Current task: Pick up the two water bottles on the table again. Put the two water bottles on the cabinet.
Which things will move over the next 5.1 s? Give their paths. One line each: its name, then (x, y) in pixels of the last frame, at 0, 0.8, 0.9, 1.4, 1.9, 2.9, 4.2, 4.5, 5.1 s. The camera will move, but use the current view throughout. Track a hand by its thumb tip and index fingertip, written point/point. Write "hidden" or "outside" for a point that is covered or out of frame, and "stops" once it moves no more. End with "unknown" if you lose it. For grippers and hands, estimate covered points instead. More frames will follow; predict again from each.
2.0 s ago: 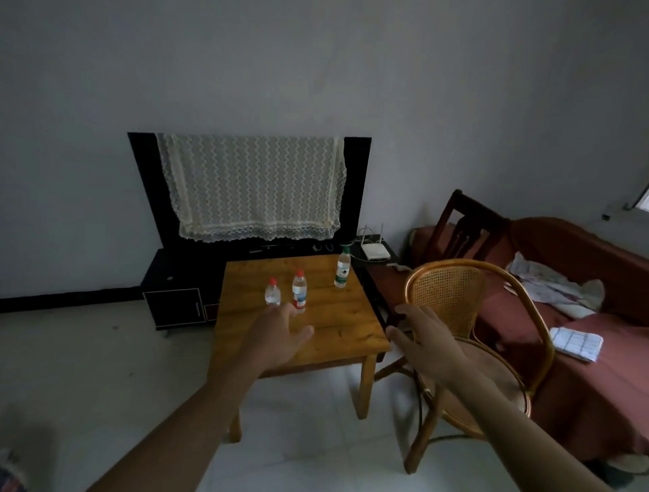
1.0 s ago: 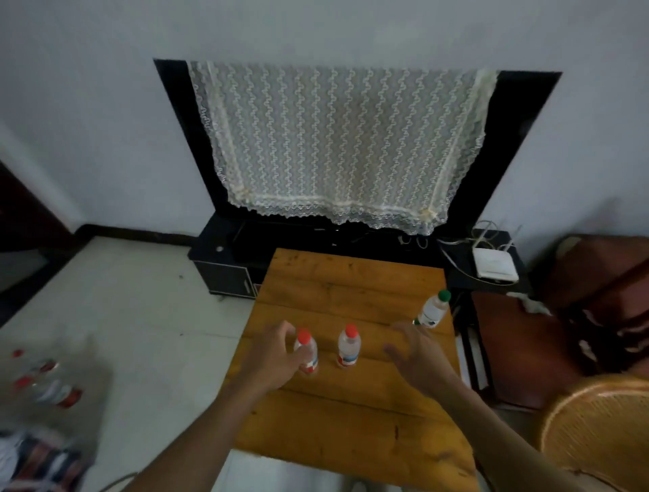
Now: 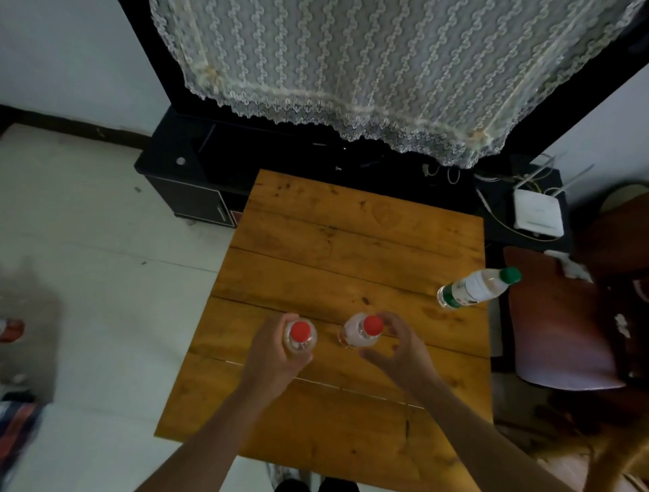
red-capped clear water bottle: (300, 337) (300, 336) (302, 336) (309, 328) (366, 211) (416, 141) hidden hidden hidden
red-capped clear water bottle: (360, 331) (361, 329) (362, 329) (379, 326) (496, 236) outside hidden hidden hidden
left hand: (317, 356)/(299, 320) (314, 355)/(296, 321) (316, 355)/(298, 321) (326, 348)/(305, 312) (392, 243)/(356, 177) (477, 195)/(414, 67) unknown
right hand: (358, 354)/(375, 316) (347, 345)/(365, 314) (347, 345)/(365, 314) (368, 341)/(388, 306) (483, 252)/(522, 201) outside unknown

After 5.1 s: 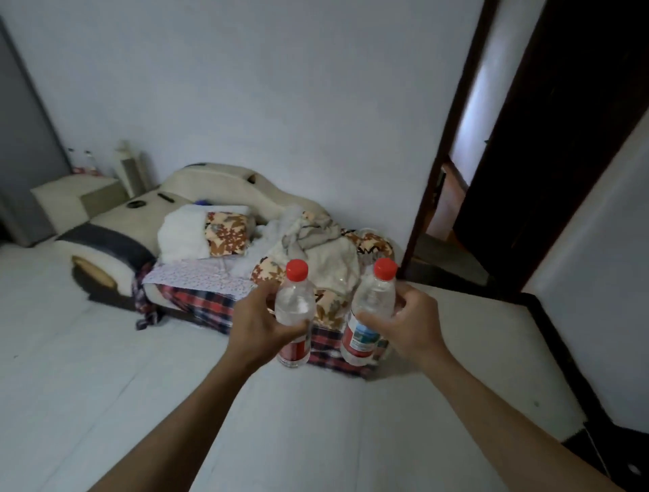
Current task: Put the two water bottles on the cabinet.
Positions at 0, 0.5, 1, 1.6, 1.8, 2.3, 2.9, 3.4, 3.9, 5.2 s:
red-capped clear water bottle: (295, 314) (241, 346) outside outside outside (33, 363) outside outside outside outside
red-capped clear water bottle: (370, 313) (304, 312) (210, 395) (159, 460) (168, 419) (170, 302) (53, 265) outside outside outside
left hand: (310, 326)/(290, 297) (261, 346)/(225, 325) (114, 488)/(33, 489) outside outside (60, 353)/(3, 346) outside outside outside outside
right hand: (356, 314)/(371, 297) (294, 319)/(302, 300) (194, 418)/(209, 371) (137, 488)/(165, 432) (146, 443)/(169, 394) (155, 315)/(169, 289) (35, 275)/(53, 252) outside outside outside

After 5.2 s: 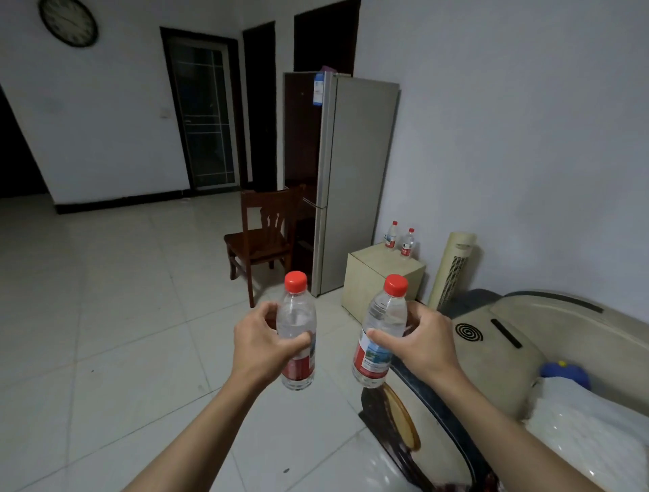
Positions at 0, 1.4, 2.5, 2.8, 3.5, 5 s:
red-capped clear water bottle: (297, 332) (301, 194) (353, 170) (364, 167) (388, 179) (397, 223)
red-capped clear water bottle: (381, 332) (341, 192) (373, 170) (379, 166) (409, 184) (409, 224)
left hand: (308, 337)/(292, 316) (305, 195)/(299, 188) (355, 174)/(353, 167) (366, 170)/(366, 165) (390, 181)/(388, 179) (397, 227)/(398, 221)
right hand: (369, 332)/(385, 313) (337, 195)/(346, 189) (372, 173)/(379, 172) (379, 171)/(385, 168) (407, 186)/(416, 188) (405, 222)/(414, 231)

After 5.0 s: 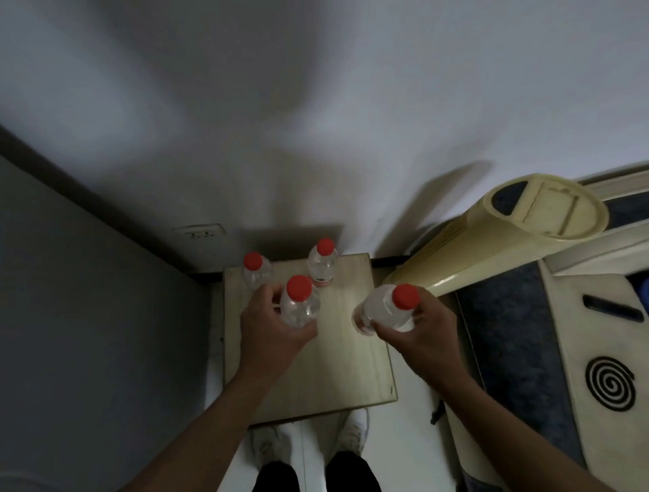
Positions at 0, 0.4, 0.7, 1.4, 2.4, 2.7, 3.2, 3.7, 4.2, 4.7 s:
red-capped clear water bottle: (300, 302) (304, 308) (305, 305) (308, 309) (310, 320) stops
red-capped clear water bottle: (383, 309) (371, 311) (369, 302) (364, 303) (365, 312) (369, 317) stops
left hand: (322, 323)/(294, 288) (321, 325)/(299, 298) (321, 322)/(302, 294) (323, 324)/(303, 295) (320, 335)/(306, 303) (319, 335)/(306, 302) (318, 336)/(306, 303) (343, 330)/(307, 284) (390, 195)/(332, 161) outside
right hand: (369, 320)/(389, 292) (357, 323)/(377, 293) (355, 314)/(375, 285) (350, 316)/(369, 286) (356, 326)/(370, 297) (361, 332)/(375, 302) (359, 330)/(377, 297) (370, 316)/(397, 275) (474, 197)/(487, 157) outside

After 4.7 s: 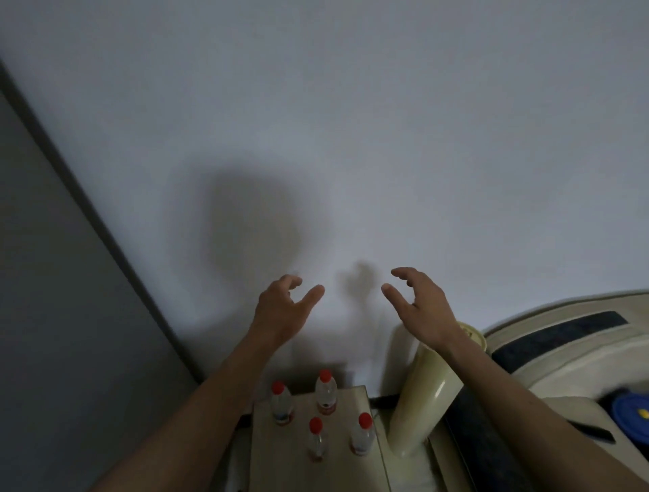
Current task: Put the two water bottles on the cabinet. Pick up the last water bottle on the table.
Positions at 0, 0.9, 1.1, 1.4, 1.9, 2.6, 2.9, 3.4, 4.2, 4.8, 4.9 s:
left hand: (319, 286)/(301, 278) (394, 298)/(372, 285) (448, 323)/(425, 302) (575, 428)/(540, 380) unknown
right hand: (386, 285)/(393, 271) (484, 315)/(491, 299) (562, 373)/(578, 356) outside unknown

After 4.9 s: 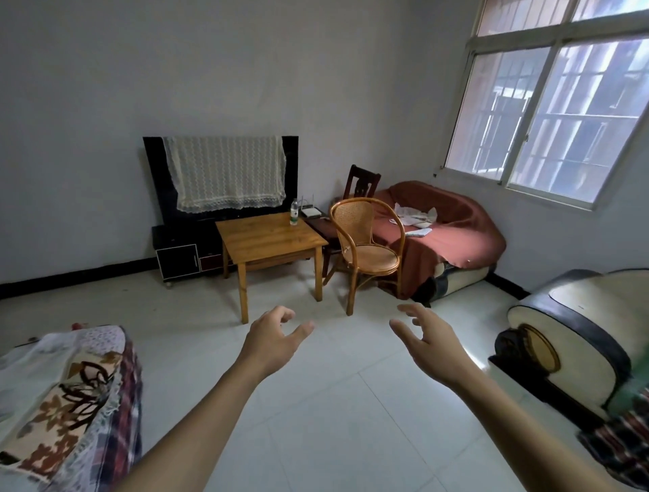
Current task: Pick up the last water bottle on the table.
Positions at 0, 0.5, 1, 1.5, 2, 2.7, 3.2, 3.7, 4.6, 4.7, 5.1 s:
left hand: (312, 321)/(295, 313) (337, 241)/(323, 240) (330, 208)/(320, 209) (340, 196)/(332, 198) (339, 185)/(331, 185) (317, 176)/(311, 177) (311, 177)/(306, 178) (304, 177)/(298, 180) (296, 198)/(291, 201) (297, 201)/(291, 203) (299, 209)/(293, 205)
right hand: (393, 319)/(397, 305) (388, 235)/(389, 232) (372, 207)/(373, 207) (372, 191)/(374, 193) (368, 177)/(368, 179) (339, 168)/(340, 168) (330, 171)/(331, 172) (321, 175)/(323, 177) (307, 197)/(307, 200) (306, 201)/(307, 205) (305, 209)/(305, 214)

